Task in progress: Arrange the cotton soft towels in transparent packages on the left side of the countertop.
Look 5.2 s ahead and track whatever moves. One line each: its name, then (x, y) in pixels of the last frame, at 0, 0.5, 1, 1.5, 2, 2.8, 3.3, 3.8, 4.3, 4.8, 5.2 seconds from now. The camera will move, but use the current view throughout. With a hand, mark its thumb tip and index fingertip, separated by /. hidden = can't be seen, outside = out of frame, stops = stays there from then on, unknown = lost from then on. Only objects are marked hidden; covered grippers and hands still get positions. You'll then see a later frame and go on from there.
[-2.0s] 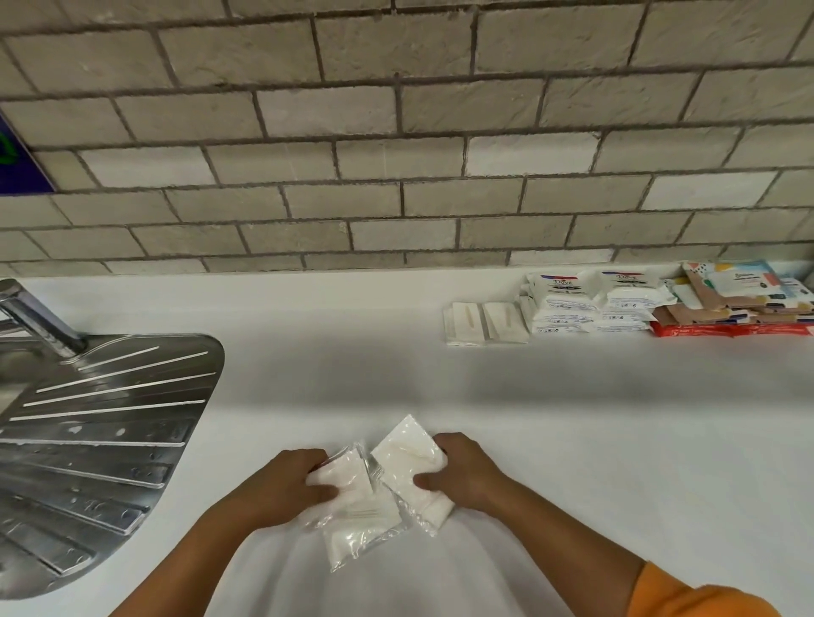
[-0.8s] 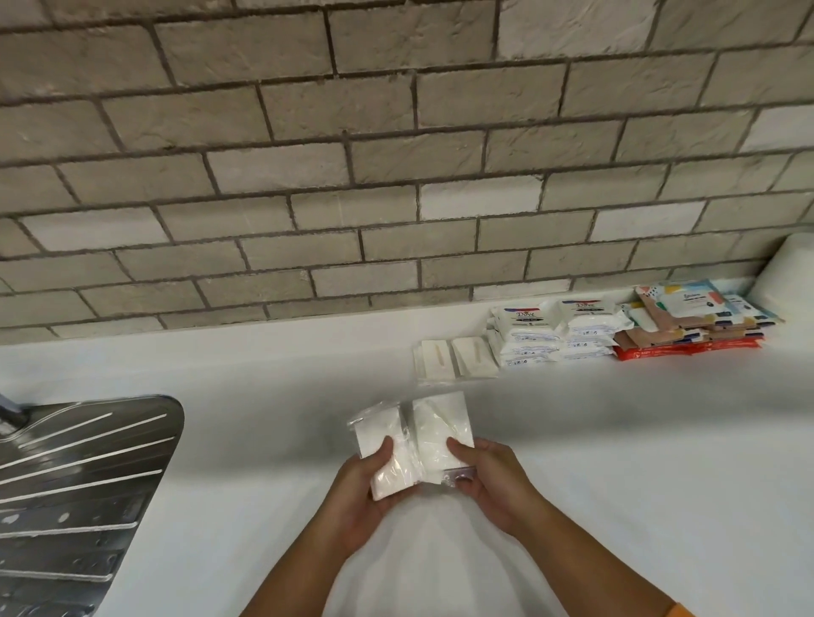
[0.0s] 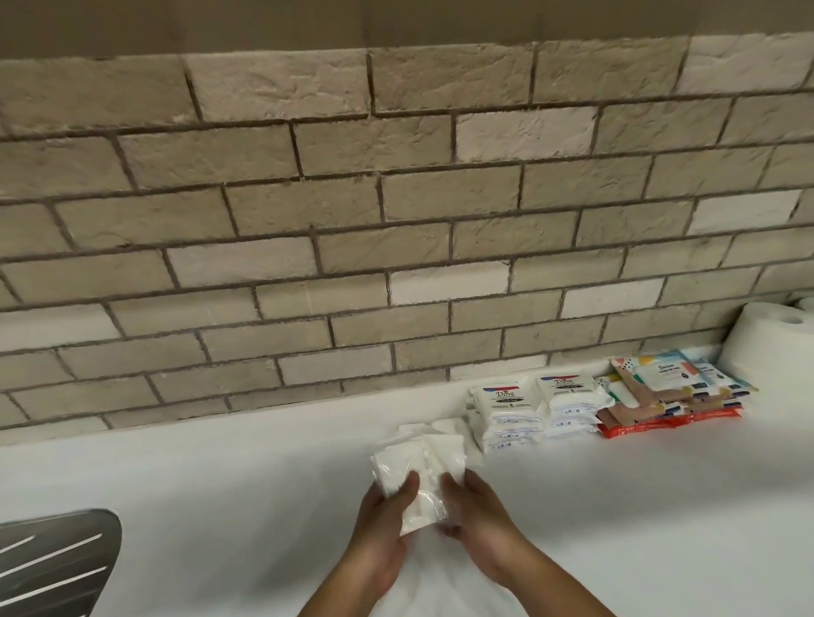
clear-wrapped cotton towel packs: (404, 481) (395, 443) (411, 440) (415, 440) (415, 438) (421, 434) (393, 443) (315, 463) (268, 463) stops
clear-wrapped cotton towel packs: (444, 468) (448, 445) (453, 436) (454, 438) (451, 438) (452, 437) (428, 445) (362, 456) (321, 457) (311, 459) (307, 458)
left hand: (420, 479)/(423, 466) (399, 449)/(398, 446) (412, 448)/(402, 449) (416, 448)/(391, 446) (434, 449)/(423, 453) (452, 441)/(424, 444) (419, 459)/(409, 454) (341, 462)/(328, 461) (285, 467)/(238, 453) (277, 454)/(247, 458) (271, 462)/(249, 465)
right hand: (436, 484)/(432, 467) (469, 462)/(458, 445) (469, 444)/(475, 453) (454, 454)/(483, 450) (456, 456)/(471, 463) (459, 453)/(477, 456) (428, 455)/(453, 446) (365, 468)/(379, 445) (324, 470)/(336, 460) (314, 472)/(325, 465) (303, 471)/(319, 463)

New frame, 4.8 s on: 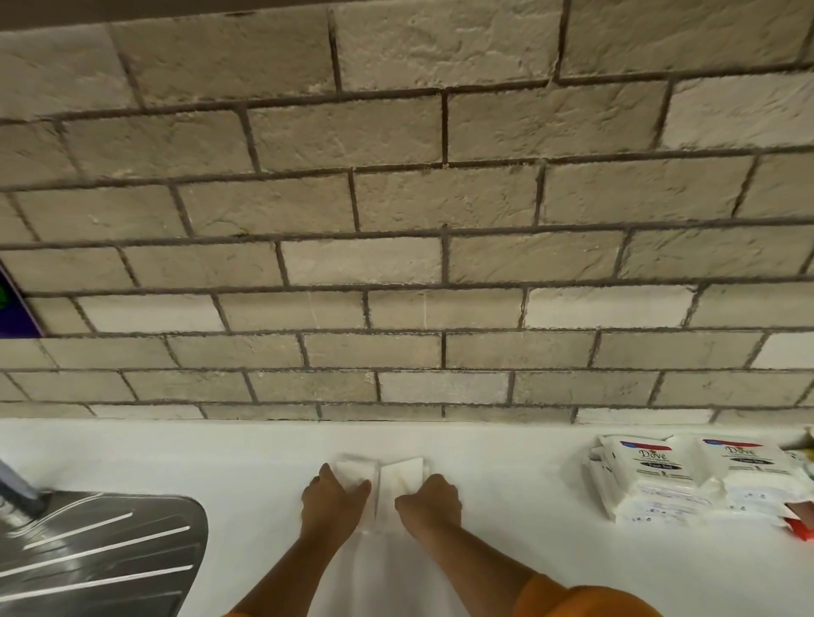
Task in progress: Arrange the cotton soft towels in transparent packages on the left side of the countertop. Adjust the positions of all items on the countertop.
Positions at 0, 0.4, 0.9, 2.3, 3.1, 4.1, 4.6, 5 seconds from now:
clear-wrapped cotton towel packs: (356, 486) (353, 487) (339, 487) (333, 494) (333, 494) (333, 494) (333, 494) hidden
clear-wrapped cotton towel packs: (401, 489) (396, 486) (381, 486) stops
stack of white Dove wipes: (649, 477) (649, 477) (649, 477) (651, 474) (526, 469) (471, 467) (474, 473) (474, 473)
stack of white Dove wipes: (750, 475) (750, 475) (750, 475) (740, 473) (594, 469) (548, 470) (536, 471) (536, 471)
left hand: (366, 478)/(333, 474) (359, 485)/(334, 482) (346, 483)/(315, 481) (701, 465)/(647, 488) (551, 453)/(514, 484) (496, 469)/(432, 509) (699, 573)/(706, 603) outside
right hand: (405, 506)/(416, 498) (392, 502)/(408, 495) (386, 493)/(399, 490) (743, 460)/(725, 480) (602, 455)/(606, 488) (591, 465)/(615, 506) outside outside

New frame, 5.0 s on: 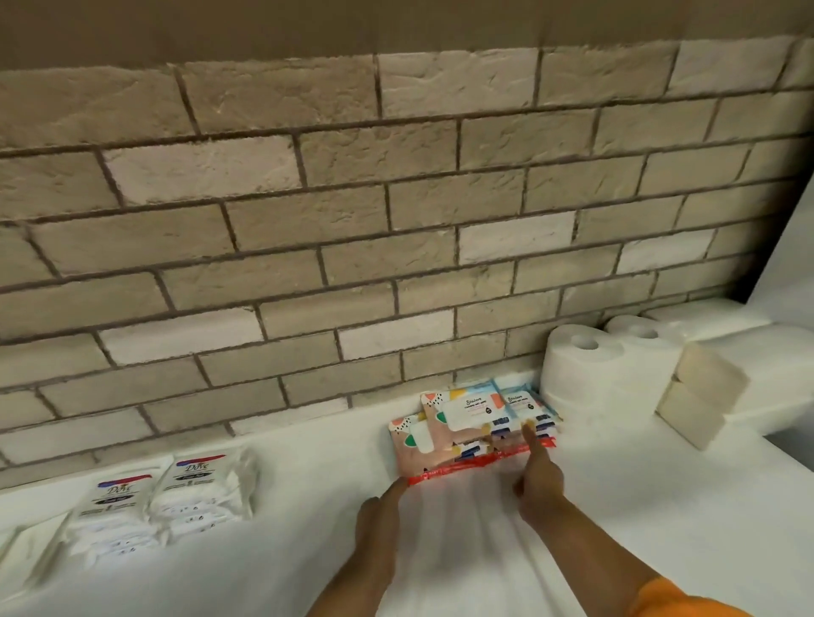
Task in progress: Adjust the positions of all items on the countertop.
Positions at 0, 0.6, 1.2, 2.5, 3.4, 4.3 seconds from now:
pile of colorful wet wipe packs: (472, 430) (475, 424) (428, 435) (384, 449) (377, 454) (377, 454)
stack of two toilet paper rolls: (581, 374) (581, 374) (581, 374) (581, 374) (581, 374) (532, 384)
stack of two toilet paper rolls: (642, 363) (642, 363) (642, 363) (642, 363) (642, 363) (593, 374)
left hand: (407, 476)/(399, 500) (461, 408)/(410, 432) (403, 427)/(366, 447) (357, 441)/(300, 453) (605, 468)/(558, 435) (585, 422)/(514, 396)
right hand: (521, 425)/(521, 460) (498, 390)/(543, 421) (439, 414)/(478, 433) (400, 432)/(440, 462) (632, 438)/(672, 431) (587, 428)/(603, 404)

